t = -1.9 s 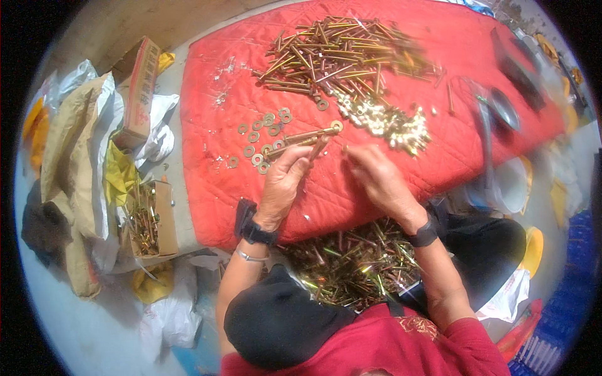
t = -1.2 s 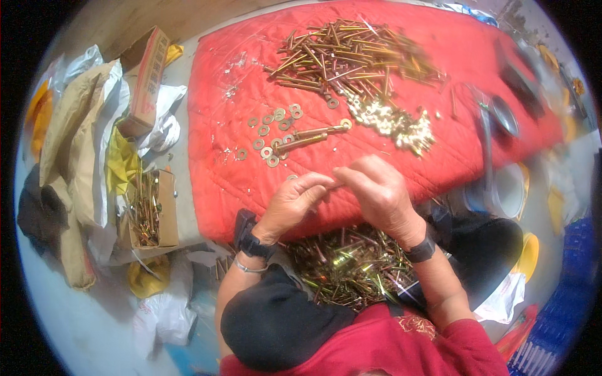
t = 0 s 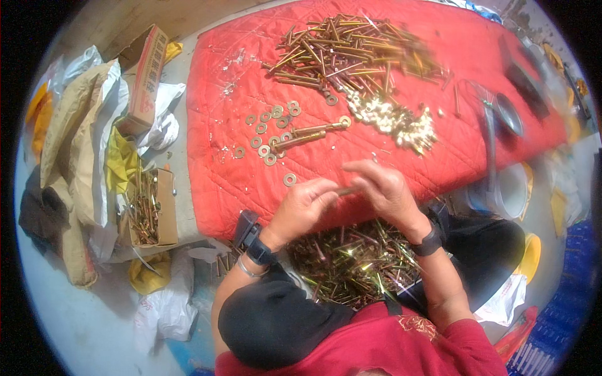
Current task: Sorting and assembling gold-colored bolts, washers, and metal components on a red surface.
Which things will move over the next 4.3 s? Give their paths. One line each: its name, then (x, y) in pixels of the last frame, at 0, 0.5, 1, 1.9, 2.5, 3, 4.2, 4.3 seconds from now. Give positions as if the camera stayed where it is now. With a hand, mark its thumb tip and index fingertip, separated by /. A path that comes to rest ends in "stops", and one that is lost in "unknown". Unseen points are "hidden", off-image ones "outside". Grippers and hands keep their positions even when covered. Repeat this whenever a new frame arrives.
gold sleeve bolt: (300, 140) (305, 140) (316, 178) (336, 186) (338, 230) hidden hidden hidden
gold sleeve bolt: (318, 129) (318, 129) (318, 129) (318, 129) (318, 129) (325, 139) (327, 181) (333, 188)
left hand: (335, 194)/(340, 193) (292, 151)/(288, 140) (304, 178)/(314, 179) (322, 189)/(326, 186) (337, 197)/(342, 187) (305, 146)/(305, 139) (311, 185)/(314, 181) (316, 189)/(319, 185)
right hand: (354, 183)/(347, 170) (358, 183)/(355, 178) (344, 191)/(342, 167) (348, 179)/(342, 152) (365, 159)/(366, 143) (365, 163)/(365, 152) (346, 173)/(342, 143) (347, 176)/(342, 147)

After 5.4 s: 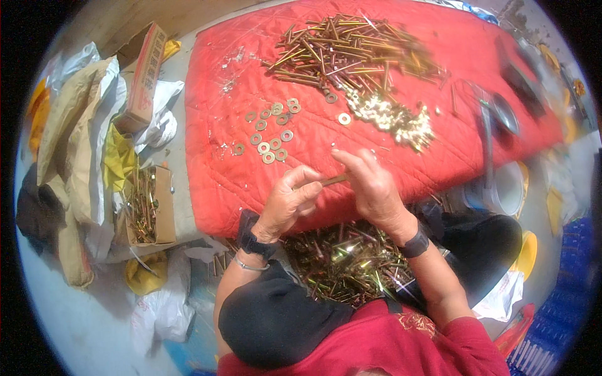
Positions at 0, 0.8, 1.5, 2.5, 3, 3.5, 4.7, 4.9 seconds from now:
gold sleeve bolt: (333, 180) (348, 210) hidden hidden hidden hidden hidden hidden
left hand: (316, 184)/(319, 181) (333, 218)/(341, 209) (258, 295)/(252, 291) (270, 271)/(256, 288) (269, 277)/(256, 287) (271, 282)/(259, 287) (280, 277)/(281, 283) (271, 282)/(272, 289)
right hand: (348, 175)/(339, 149) (370, 161)/(368, 163) (380, 150)/(376, 149) (392, 146)/(393, 142) (384, 148)/(384, 142) (389, 149)/(389, 142) (394, 149)/(395, 142) (384, 150)/(385, 144)

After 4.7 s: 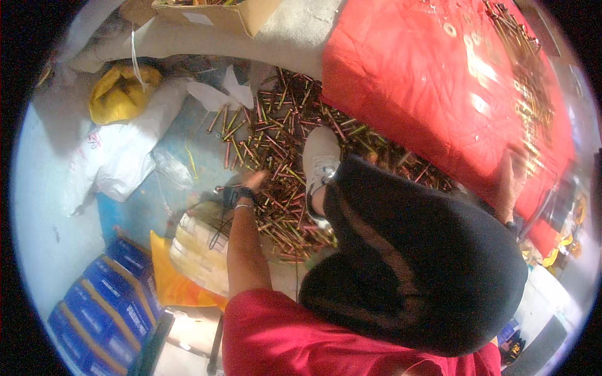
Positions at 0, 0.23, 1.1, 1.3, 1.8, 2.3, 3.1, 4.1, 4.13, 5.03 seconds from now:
handful of gold bolts: hidden hidden (236, 194) (208, 167) (505, 77) (482, 84) hidden hidden hidden hidden
gold sleeve bolt: hidden hidden hidden hidden hidden hidden (485, 118) (530, 171) (529, 172) (517, 150)
left hand: (268, 172)/(262, 178) (257, 174)/(251, 181) (244, 199)/(241, 184) (203, 166)/(206, 153) (506, 94)/(493, 80) (478, 55)/(485, 37) (450, 78)/(463, 54) (521, 159)/(516, 161) (521, 159)/(516, 162) (501, 133)/(491, 136)
right hand: (507, 151)/(508, 147) (504, 146)/(504, 142) (498, 146)/(501, 144) (490, 140)/(495, 139) (495, 144)/(499, 145) (494, 147)/(498, 148) (500, 119)/(506, 109) (535, 187)/(549, 164) (534, 186)/(548, 166) (527, 161)/(552, 144)

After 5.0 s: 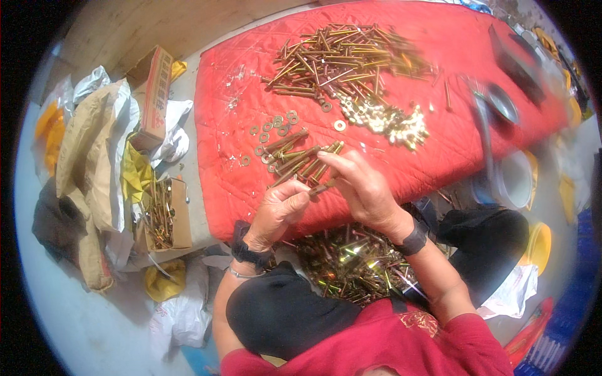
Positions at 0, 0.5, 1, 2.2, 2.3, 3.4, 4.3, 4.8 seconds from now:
gold sleeve bolt: (321, 188) (323, 188) (321, 189) (343, 241) (349, 252) hidden hidden hidden
gold sleeve bolt: (315, 164) (315, 164) (315, 164) (315, 164) (315, 164) (323, 178) (354, 247) hidden
left hand: (304, 193)/(310, 196) (308, 194)/(313, 197) (307, 194)/(313, 198) (326, 230)/(335, 228) (332, 239)/(341, 235) (310, 181)/(321, 177) (340, 224)/(346, 217) (319, 164)/(321, 158)
right hand: (337, 182)/(324, 152) (335, 181)/(330, 150) (330, 190)/(327, 154) (355, 218)/(341, 197) (364, 216)/(348, 194) (331, 182)/(329, 170) (370, 157)/(367, 150) (361, 164)/(362, 154)

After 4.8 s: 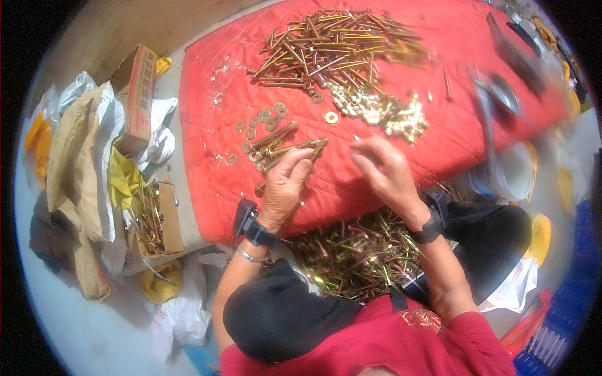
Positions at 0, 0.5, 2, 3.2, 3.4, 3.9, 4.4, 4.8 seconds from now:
gold sleeve bolt: (317, 151) (320, 190) hidden hidden hidden hidden hidden hidden
gold sleeve bolt: (278, 176) (278, 176) (278, 159) (312, 207) (315, 208) hidden hidden hidden
gold sleeve bolt: (281, 170) (281, 170) (281, 170) (281, 170) (281, 170) (297, 161) (307, 189) (311, 208)
left hand: (310, 161)/(312, 154) (306, 191)/(317, 188) (279, 176)/(277, 165) (304, 201)/(307, 196) (305, 204)/(311, 201) (288, 169)/(287, 158) (295, 191)/(301, 188) (305, 202)/(309, 197)
right hand: (356, 159)/(356, 148) (331, 190)/(320, 166) (339, 183)/(338, 174) (324, 194)/(320, 163) (320, 197)/(315, 166) (340, 174)/(342, 155) (324, 191)/(317, 165) (324, 193)/(317, 168)

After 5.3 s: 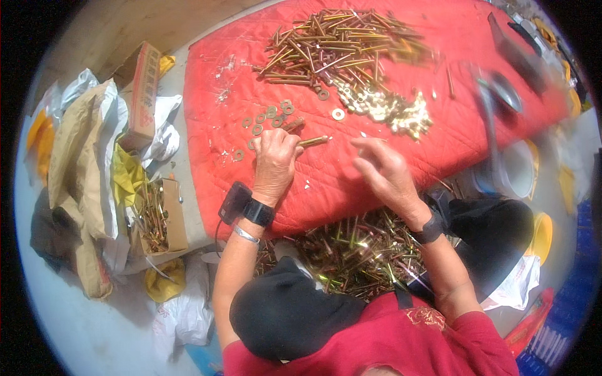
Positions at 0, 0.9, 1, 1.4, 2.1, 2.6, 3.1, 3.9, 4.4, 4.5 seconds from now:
gold sleeve bolt: (309, 142) (330, 195) (340, 210) hidden hidden hidden hidden hidden hidden hidden
gold sleeve bolt: (281, 139) (281, 139) (281, 139) (287, 129) (291, 150) (326, 178) (325, 189) (327, 187) hidden hidden
gold sleeve bolt: (292, 126) (292, 126) (292, 126) (292, 126) (292, 126) (292, 126) (292, 126) (292, 126) (280, 117) (279, 117)
left hand: (300, 149)/(298, 139) (317, 200)/(321, 198) (323, 211)/(327, 209) (281, 141)/(275, 135) (291, 153)/(292, 140) (315, 187)/(318, 173) (304, 189)/(318, 188) (318, 193)/(322, 192) (273, 128)/(271, 119) (271, 125)/(267, 117)
right hand: (356, 162)/(356, 144) (340, 194)/(335, 178) (348, 199)/(344, 185) (350, 185)/(348, 167) (327, 181)/(327, 158) (335, 179)/(332, 171) (332, 192)/(324, 156) (337, 181)/(326, 158) (343, 178)/(342, 163) (342, 178)/(339, 162)

